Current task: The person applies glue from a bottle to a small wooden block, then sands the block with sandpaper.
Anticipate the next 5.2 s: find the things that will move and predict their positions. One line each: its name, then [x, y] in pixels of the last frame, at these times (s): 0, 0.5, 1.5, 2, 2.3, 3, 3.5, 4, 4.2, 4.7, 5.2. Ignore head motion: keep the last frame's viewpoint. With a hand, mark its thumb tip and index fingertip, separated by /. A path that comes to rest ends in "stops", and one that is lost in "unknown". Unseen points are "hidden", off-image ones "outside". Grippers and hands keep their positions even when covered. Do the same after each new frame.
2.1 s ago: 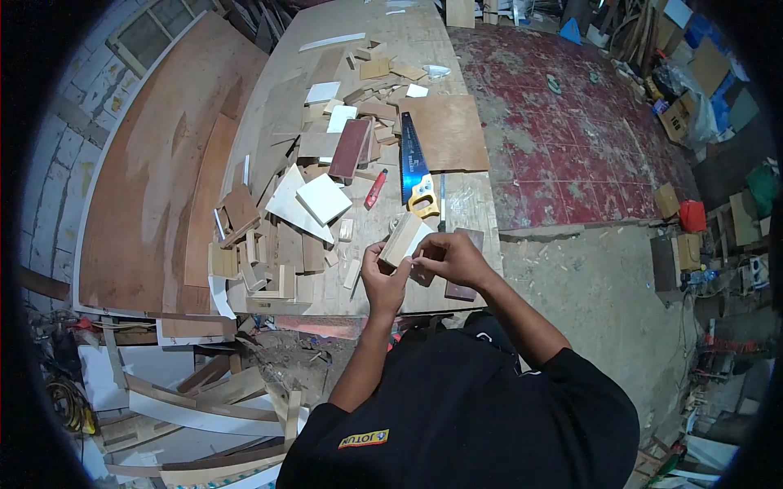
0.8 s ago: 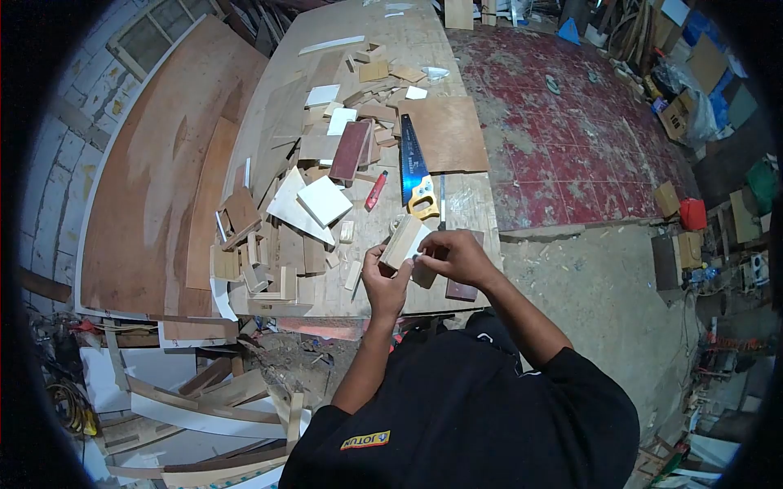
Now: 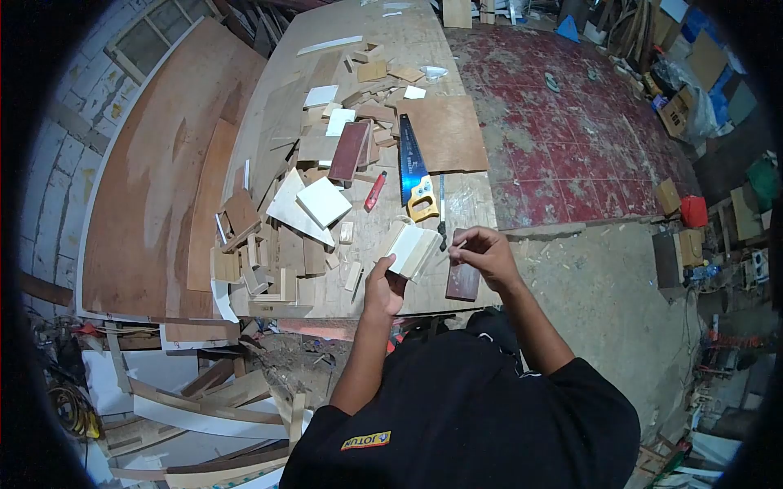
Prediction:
small wooden block with white panel: [409, 249] [412, 249] [383, 240] stops
small thin glue applicator stick: [450, 253] [434, 269] [429, 266] [420, 259] stops
left hand: [393, 257]/[400, 249] [395, 256]/[404, 246] [377, 253]/[368, 243] [377, 250]/[381, 244] [380, 250]/[384, 244] unknown
right hand: [456, 252]/[457, 243] [442, 266]/[443, 260] [436, 267]/[436, 260] [433, 272]/[429, 261] [429, 273]/[423, 259] [426, 278]/[422, 267] stops

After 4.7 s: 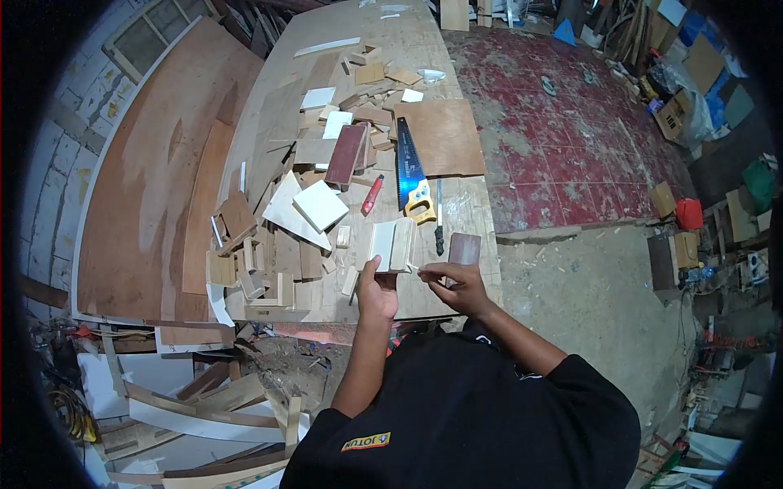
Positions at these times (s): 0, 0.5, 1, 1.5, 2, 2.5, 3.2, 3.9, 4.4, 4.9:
small wooden block with white panel: [389, 246] [387, 245] [387, 244] [373, 242] [373, 245] [373, 245] [374, 243] [375, 247] stops
left hand: [375, 257]/[379, 251] [374, 256]/[377, 249] [376, 256]/[375, 249] [371, 256]/[353, 246] [370, 259]/[357, 249] [369, 259]/[358, 250] [370, 256]/[361, 247] [372, 258]/[358, 251] [373, 261]/[358, 256] [373, 263]/[355, 258]

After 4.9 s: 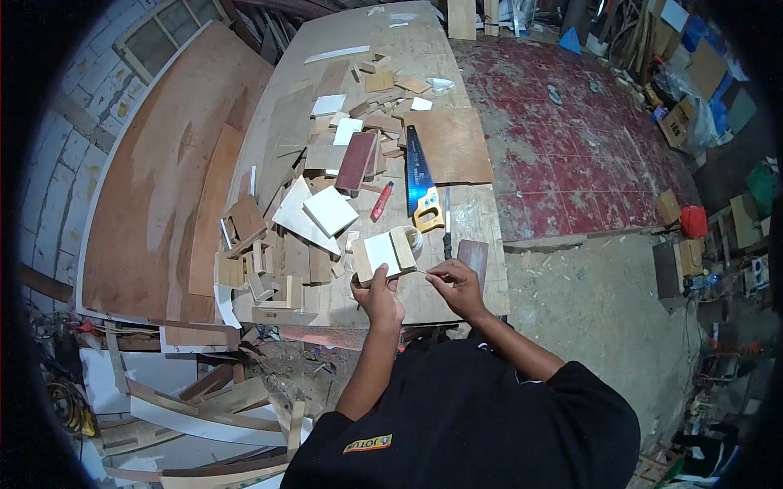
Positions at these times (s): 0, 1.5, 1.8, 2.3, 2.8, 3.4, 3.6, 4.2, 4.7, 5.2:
left hand: [383, 267]/[365, 262] [389, 266]/[370, 260] [390, 267]/[371, 260] [397, 267]/[373, 258] stops

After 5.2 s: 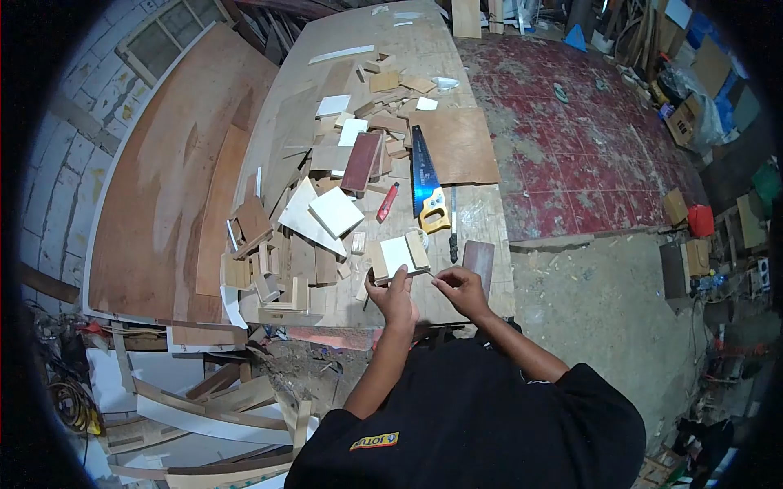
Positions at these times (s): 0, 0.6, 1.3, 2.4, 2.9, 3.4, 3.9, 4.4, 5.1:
small wooden block with white panel: [398, 256] [397, 258] [398, 258] [400, 255] [407, 255] [409, 253] [410, 252] [411, 253] [414, 272]
small thin glue applicator stick: [432, 276] [430, 279] [436, 274] [436, 277] [437, 281] [442, 278] [442, 279] [447, 264] [473, 249]
left hand: [403, 268]/[379, 260] [405, 269]/[378, 265] [404, 269]/[380, 264] [403, 269]/[386, 262] [407, 270]/[394, 263] [408, 270]/[398, 263] [407, 269]/[395, 259] [407, 269]/[395, 254] [402, 283]/[387, 262]
right hand: [435, 282]/[437, 278] [436, 284]/[438, 280] [442, 279]/[445, 275] [440, 283]/[441, 280] [441, 281]/[436, 284] [447, 278]/[445, 281] [448, 279]/[444, 281] [454, 264]/[450, 266] [478, 247]/[473, 244]

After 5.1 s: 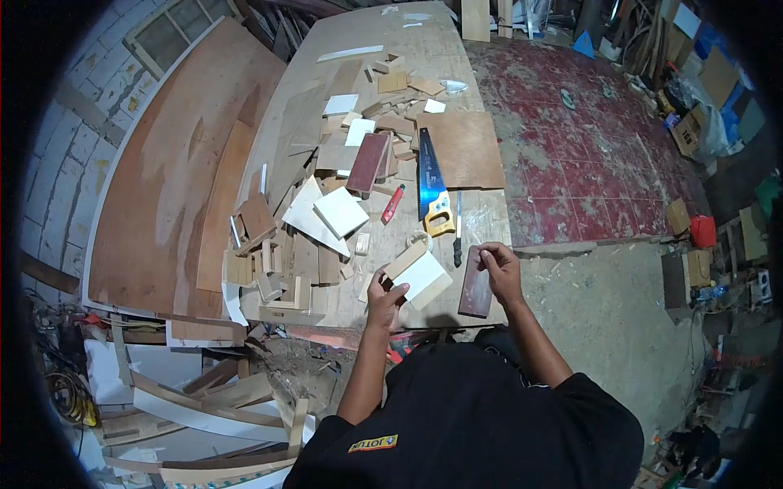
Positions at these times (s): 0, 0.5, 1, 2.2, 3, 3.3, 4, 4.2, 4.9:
small wooden block with white panel: [418, 275] [422, 300] stops
small thin glue applicator stick: [478, 254] [480, 270] [475, 285] [470, 304] [428, 325] [410, 308] [404, 189] hidden hidden
narrow flat wood strip: [383, 189] [383, 189] [383, 189] [383, 189] [383, 189] [383, 189] [383, 189] [380, 187] [401, 188]
left hand: [406, 286]/[392, 264] [410, 301]/[406, 291] [387, 306]/[390, 301] [399, 365]/[399, 361] [370, 355]/[373, 357] [400, 316]/[403, 311] [398, 293]/[363, 276] stops
right hand: [484, 253]/[479, 249] [483, 277]/[484, 269] [475, 280]/[475, 279] [473, 312]/[474, 307] [427, 329]/[428, 329] [415, 307]/[416, 306] [407, 193]/[407, 192] [389, 193]/[392, 191] [414, 194]/[418, 192]

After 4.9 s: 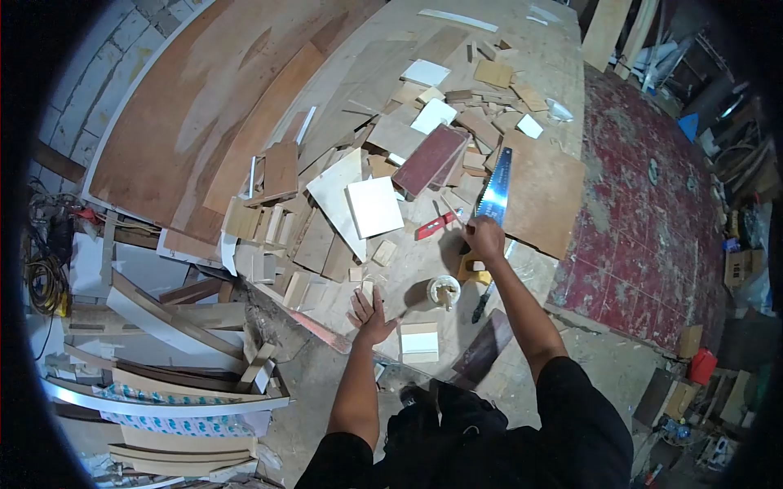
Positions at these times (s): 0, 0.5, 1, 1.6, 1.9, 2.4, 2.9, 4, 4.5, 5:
small thin glue applicator stick: hidden hidden [458, 374] [468, 369] [472, 367] [470, 370] [473, 367] [461, 365] [462, 363] [440, 364]
narrow flat wood strip: [454, 214] [505, 269] [425, 373] [398, 347] [399, 341] [401, 337] [403, 334] [380, 341] [366, 354] [380, 286]
left hand: [400, 323]/[373, 288] [395, 326]/[372, 289] [410, 362]/[411, 353] [396, 339]/[395, 333] [398, 332]/[397, 325] [399, 327]/[400, 322] [401, 328]/[399, 322] [375, 331]/[374, 324] [364, 331]/[364, 322] [368, 322]/[369, 318]
right hand: [465, 228]/[471, 227] [515, 290]/[510, 296] [463, 372]/[463, 374] [448, 376]/[451, 376] [467, 377]/[471, 379] [469, 373]/[470, 377] [471, 367]/[474, 373] [465, 369]/[461, 371] [467, 365]/[465, 367] [439, 367]/[444, 359]

